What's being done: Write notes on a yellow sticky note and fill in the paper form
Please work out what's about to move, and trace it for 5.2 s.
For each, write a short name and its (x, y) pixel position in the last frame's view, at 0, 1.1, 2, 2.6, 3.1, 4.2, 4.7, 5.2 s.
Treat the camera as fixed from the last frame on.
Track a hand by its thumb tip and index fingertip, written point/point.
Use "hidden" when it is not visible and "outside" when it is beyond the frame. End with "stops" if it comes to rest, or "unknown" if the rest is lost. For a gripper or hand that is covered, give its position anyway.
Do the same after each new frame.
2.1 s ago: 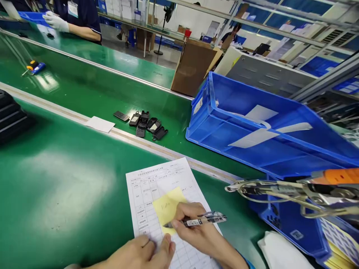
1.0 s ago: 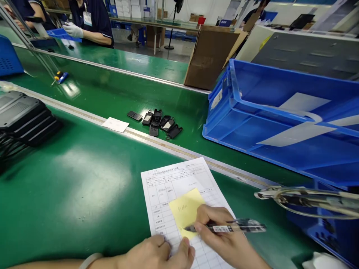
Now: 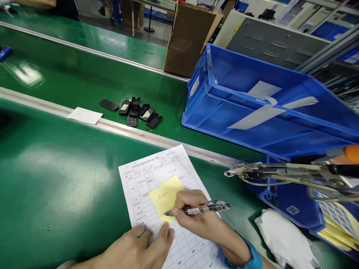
black and clear pen: (197, 209) (200, 207) (210, 197) (204, 201) (201, 202) (205, 199) stops
yellow sticky note: (168, 199) (168, 198) (157, 200) (149, 202) (150, 201) stops
left hand: (152, 242)/(169, 233) (151, 241)/(169, 234) (156, 241)/(162, 219) stops
right hand: (173, 207)/(187, 218) (175, 205)/(189, 215) (187, 191)/(194, 203) (180, 198)/(188, 208) (176, 199)/(186, 209) (182, 196)/(194, 207) stops

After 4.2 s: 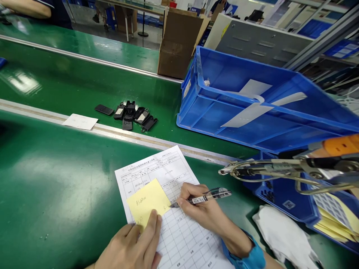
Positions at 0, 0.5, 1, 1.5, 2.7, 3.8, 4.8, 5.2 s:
black and clear pen: (201, 199) (201, 197) (201, 199) (206, 203) (197, 191) (194, 188) (192, 191) (189, 192)
yellow sticky note: (148, 204) (149, 204) (149, 203) (157, 202) (163, 197) (161, 196) stops
left hand: (150, 243)/(159, 220) (151, 243)/(159, 220) (152, 243)/(159, 221) (158, 248)/(164, 222) (157, 241)/(165, 220) (152, 237)/(163, 219) (155, 240)/(164, 220) (154, 241)/(164, 220)
right hand: (178, 197)/(190, 207) (178, 195)/(190, 205) (179, 195)/(192, 205) (182, 195)/(177, 193) (174, 192)/(175, 193) (171, 189)/(176, 195) (167, 194)/(175, 200) (167, 196)/(174, 204)

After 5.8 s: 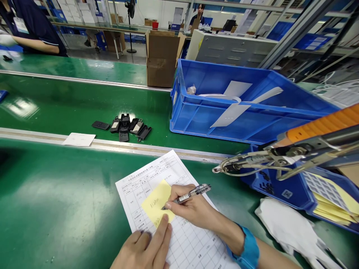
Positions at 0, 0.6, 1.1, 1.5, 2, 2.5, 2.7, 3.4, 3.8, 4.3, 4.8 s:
right hand: (166, 203)/(173, 210) (165, 205)/(174, 210) (166, 205)/(176, 211) (170, 197)/(180, 205) (167, 199)/(178, 208) (167, 200)/(178, 208) (166, 200)/(176, 209) (170, 198)/(180, 206) (168, 200)/(179, 207) stops

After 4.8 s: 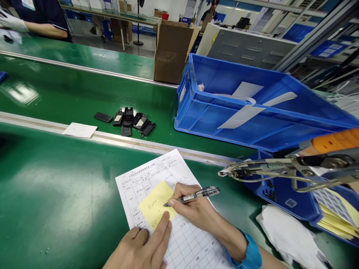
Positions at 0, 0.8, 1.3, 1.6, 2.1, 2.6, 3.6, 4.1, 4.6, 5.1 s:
right hand: (168, 199)/(179, 209) (169, 199)/(180, 209) (169, 199)/(181, 209) (170, 199)/(182, 208) (172, 197)/(184, 207) (174, 194)/(186, 204) (169, 200)/(179, 209) (169, 201)/(180, 210) (169, 201)/(180, 210) (171, 197)/(183, 207)

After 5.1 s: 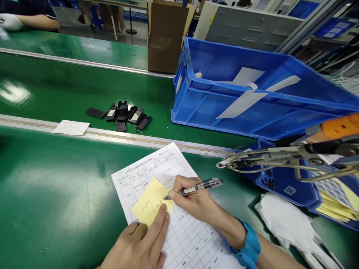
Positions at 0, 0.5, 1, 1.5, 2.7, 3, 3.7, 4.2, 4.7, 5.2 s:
black and clear pen: (193, 189) (192, 189) (192, 190) (192, 189) (198, 183) (205, 189) (204, 205) (217, 184) (211, 179) (215, 175)
yellow sticky note: (153, 203) (152, 205) (152, 204) (153, 204) (153, 204) (152, 202) (154, 204) (161, 195) (164, 196) (164, 190)
right hand: (168, 192)/(180, 201) (168, 192)/(180, 201) (167, 194)/(181, 202) (168, 191)/(181, 200) (174, 184)/(185, 194) (181, 173)/(174, 172) (182, 181)/(177, 174) (193, 165)/(185, 163) (191, 175)/(189, 182) (189, 167)/(185, 172)

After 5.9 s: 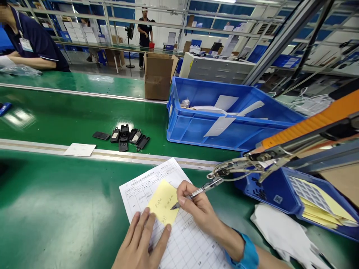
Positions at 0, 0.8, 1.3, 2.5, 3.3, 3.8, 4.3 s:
black and clear pen: (197, 194) (192, 198) (191, 200) (192, 206) (184, 201) (185, 197) (184, 200)
left hand: outside/(172, 224) (173, 264)/(173, 223) (167, 257)/(172, 225) (165, 250)/(170, 226) (174, 267)/(172, 227) (174, 268)/(171, 227) (164, 265)/(170, 228)
right hand: (179, 194)/(180, 202) (175, 210)/(180, 208) (177, 214)/(179, 212) (172, 213)/(176, 212) (166, 205)/(175, 213) (166, 200)/(176, 210) (164, 205)/(172, 212)

